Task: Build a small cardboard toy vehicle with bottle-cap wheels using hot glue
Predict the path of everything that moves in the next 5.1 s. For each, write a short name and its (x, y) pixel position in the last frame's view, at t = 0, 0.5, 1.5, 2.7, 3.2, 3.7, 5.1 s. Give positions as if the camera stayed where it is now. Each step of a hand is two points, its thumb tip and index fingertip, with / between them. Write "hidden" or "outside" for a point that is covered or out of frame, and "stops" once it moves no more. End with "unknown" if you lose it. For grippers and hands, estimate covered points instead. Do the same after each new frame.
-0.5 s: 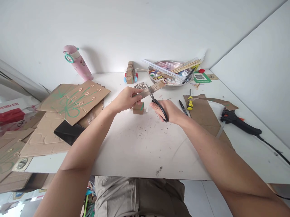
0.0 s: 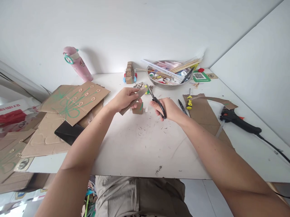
black scissors: (155, 101) (172, 89) (165, 94) (155, 107) (155, 106) (153, 105) (148, 112)
cardboard strip with green and yellow back: (135, 99) (145, 102) (143, 89) (145, 93) (144, 92) (142, 92) (125, 108)
left hand: (139, 99)/(141, 100) (148, 104)/(152, 96) (134, 93)/(135, 93) (141, 96)/(140, 100) (141, 95)/(139, 100) (141, 94)/(139, 99) (136, 110)/(150, 92)
right hand: (140, 101)/(157, 113) (153, 90)/(161, 100) (164, 83)/(155, 102) (149, 100)/(149, 114) (149, 102)/(151, 112) (136, 102)/(155, 113) (130, 117)/(150, 120)

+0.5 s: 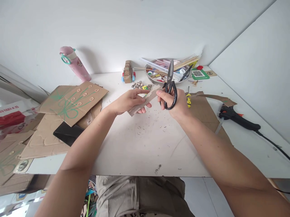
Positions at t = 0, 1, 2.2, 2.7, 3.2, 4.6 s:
black scissors: (170, 87) (163, 92) (154, 106) (153, 105) (151, 104) (146, 111)
cardboard strip with green and yellow back: (144, 101) (141, 88) (143, 92) (143, 91) (140, 91) (123, 107)
left hand: (147, 103)/(150, 95) (132, 92)/(133, 92) (139, 95)/(139, 99) (139, 94)/(138, 99) (139, 93)/(137, 98) (134, 109)/(148, 91)
right hand: (151, 88)/(159, 98) (162, 82)/(154, 101) (147, 99)/(148, 113) (146, 101)/(150, 111) (134, 102)/(154, 112) (128, 117)/(148, 119)

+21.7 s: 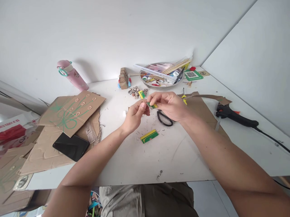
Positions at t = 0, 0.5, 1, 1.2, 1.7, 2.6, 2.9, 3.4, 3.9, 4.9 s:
cardboard strip with green and yellow back: (150, 104) (148, 106) (146, 107) (147, 108) (145, 108) (144, 103) (143, 100) (144, 103) stops
left hand: (147, 101)/(150, 109) (148, 104)/(147, 111) (147, 102)/(145, 114) (147, 101)/(143, 114) (147, 98)/(143, 113) (146, 92)/(137, 108) (148, 96)/(138, 104) (146, 102)/(141, 105) stops
right hand: (147, 104)/(150, 106) (147, 111)/(142, 108) (142, 111)/(145, 110) (145, 114)/(143, 110) (139, 111)/(145, 112) (137, 108)/(142, 104) (141, 101)/(153, 108) (141, 106)/(148, 103) (143, 105)/(147, 103) (145, 106)/(146, 103)

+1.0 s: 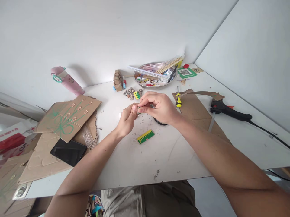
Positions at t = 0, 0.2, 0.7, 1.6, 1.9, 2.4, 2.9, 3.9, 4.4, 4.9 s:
cardboard strip with green and yellow back: (138, 108) (139, 109) (138, 109) (137, 104) (135, 101) (138, 104) (139, 103) (139, 103) (140, 105) (138, 106)
left hand: (138, 103)/(139, 115) (137, 103)/(137, 115) (137, 99)/(137, 115) (138, 93)/(131, 109) (140, 98)/(131, 105) (139, 103)/(134, 106) (140, 105)/(134, 104) (140, 106)/(134, 104) (139, 106)/(134, 106) (139, 105)/(132, 106)
right hand: (132, 112)/(138, 111) (135, 115)/(137, 111) (130, 113)/(138, 113) (131, 110)/(136, 105) (133, 102)/(147, 109) (134, 107)/(141, 104) (136, 106)/(141, 104) (138, 107)/(139, 104) (138, 107)/(144, 106) (137, 106)/(139, 106)

